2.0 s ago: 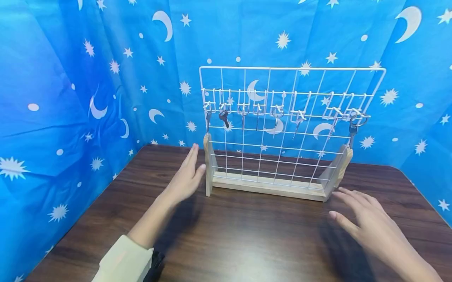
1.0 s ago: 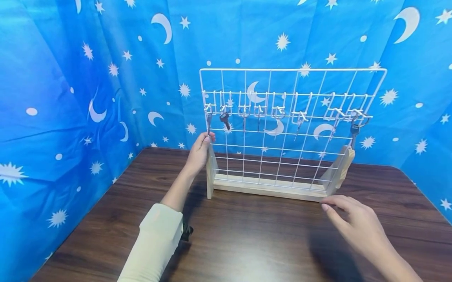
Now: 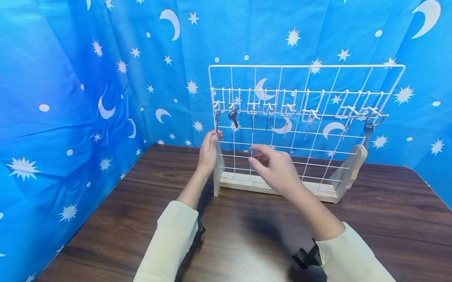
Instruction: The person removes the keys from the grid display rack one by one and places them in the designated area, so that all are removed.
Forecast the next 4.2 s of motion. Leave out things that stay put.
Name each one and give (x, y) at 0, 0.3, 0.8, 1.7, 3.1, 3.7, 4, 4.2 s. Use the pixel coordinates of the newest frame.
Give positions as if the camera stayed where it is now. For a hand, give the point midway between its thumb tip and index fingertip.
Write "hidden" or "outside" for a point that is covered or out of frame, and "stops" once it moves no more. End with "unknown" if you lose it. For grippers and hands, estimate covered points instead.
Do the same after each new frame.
silver key on a ring: (218, 118) (218, 118) (218, 118) (217, 116) (240, 158) (240, 173) (239, 183) (241, 187)
right hand: (252, 154) (233, 138) (220, 120) (220, 116) (245, 155) (244, 172) (244, 180) (245, 183)

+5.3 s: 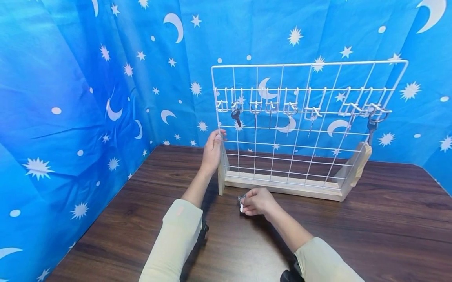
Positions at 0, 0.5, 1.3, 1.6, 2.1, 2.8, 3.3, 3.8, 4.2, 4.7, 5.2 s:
right hand: (245, 201) (247, 206) (247, 207) (249, 207) (248, 188) (241, 132) (239, 117) (238, 116) (239, 118) (238, 123) (241, 111)

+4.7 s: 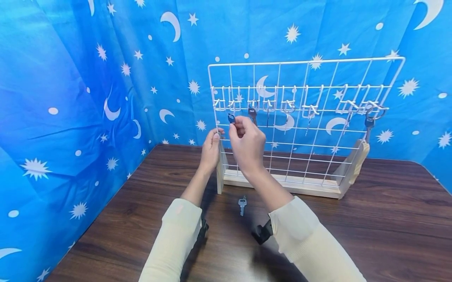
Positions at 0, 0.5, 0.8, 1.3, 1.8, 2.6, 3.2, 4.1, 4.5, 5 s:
round-headed metal key on a ring: (232, 120) (234, 108) (236, 107) (240, 125) (245, 151) (247, 174) (249, 194) (252, 205) stops
right hand: (236, 121) (238, 110) (240, 109) (243, 127) (245, 152) (250, 176) (253, 195) (256, 204) stops

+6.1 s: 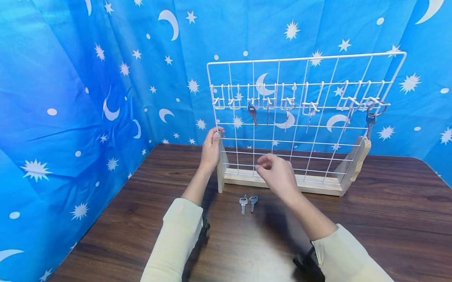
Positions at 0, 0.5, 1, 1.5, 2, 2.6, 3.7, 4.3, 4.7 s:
square-headed silver key on a ring: (253, 114) (253, 114) (253, 113) (251, 113) (251, 117) (252, 116) (271, 124) (275, 138) (274, 151)
right hand: (260, 164) (258, 130) (258, 116) (254, 115) (255, 119) (254, 121) (274, 124) (276, 139) (275, 151)

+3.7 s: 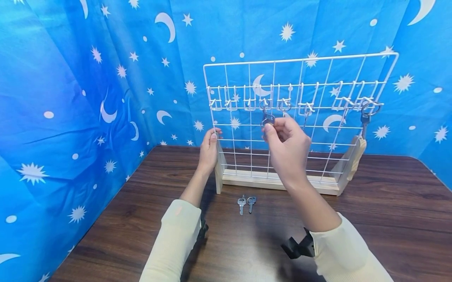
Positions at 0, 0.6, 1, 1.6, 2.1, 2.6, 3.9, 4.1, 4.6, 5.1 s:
square-headed silver key on a ring: (267, 125) (271, 139) (270, 152) (267, 169) (266, 186) (264, 199) (263, 206) stops
right hand: (270, 124) (273, 139) (272, 151) (270, 168) (269, 184) (266, 197) (265, 206) (266, 204) (268, 195) (268, 152)

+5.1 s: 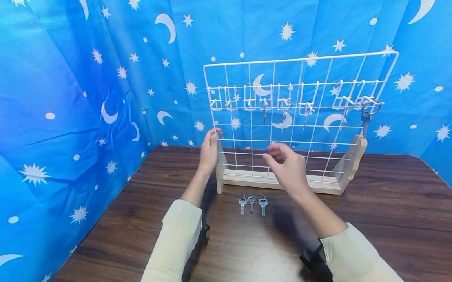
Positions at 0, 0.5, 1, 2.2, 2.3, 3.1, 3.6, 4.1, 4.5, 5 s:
silver key on a ring: (265, 116) (265, 116) (265, 115) (267, 119) (268, 119) (271, 113) (277, 122) (278, 136) (278, 144) (278, 156)
right hand: (268, 152) (267, 126) (265, 118) (267, 121) (268, 121) (270, 115) (277, 124) (280, 137) (279, 146) (278, 158)

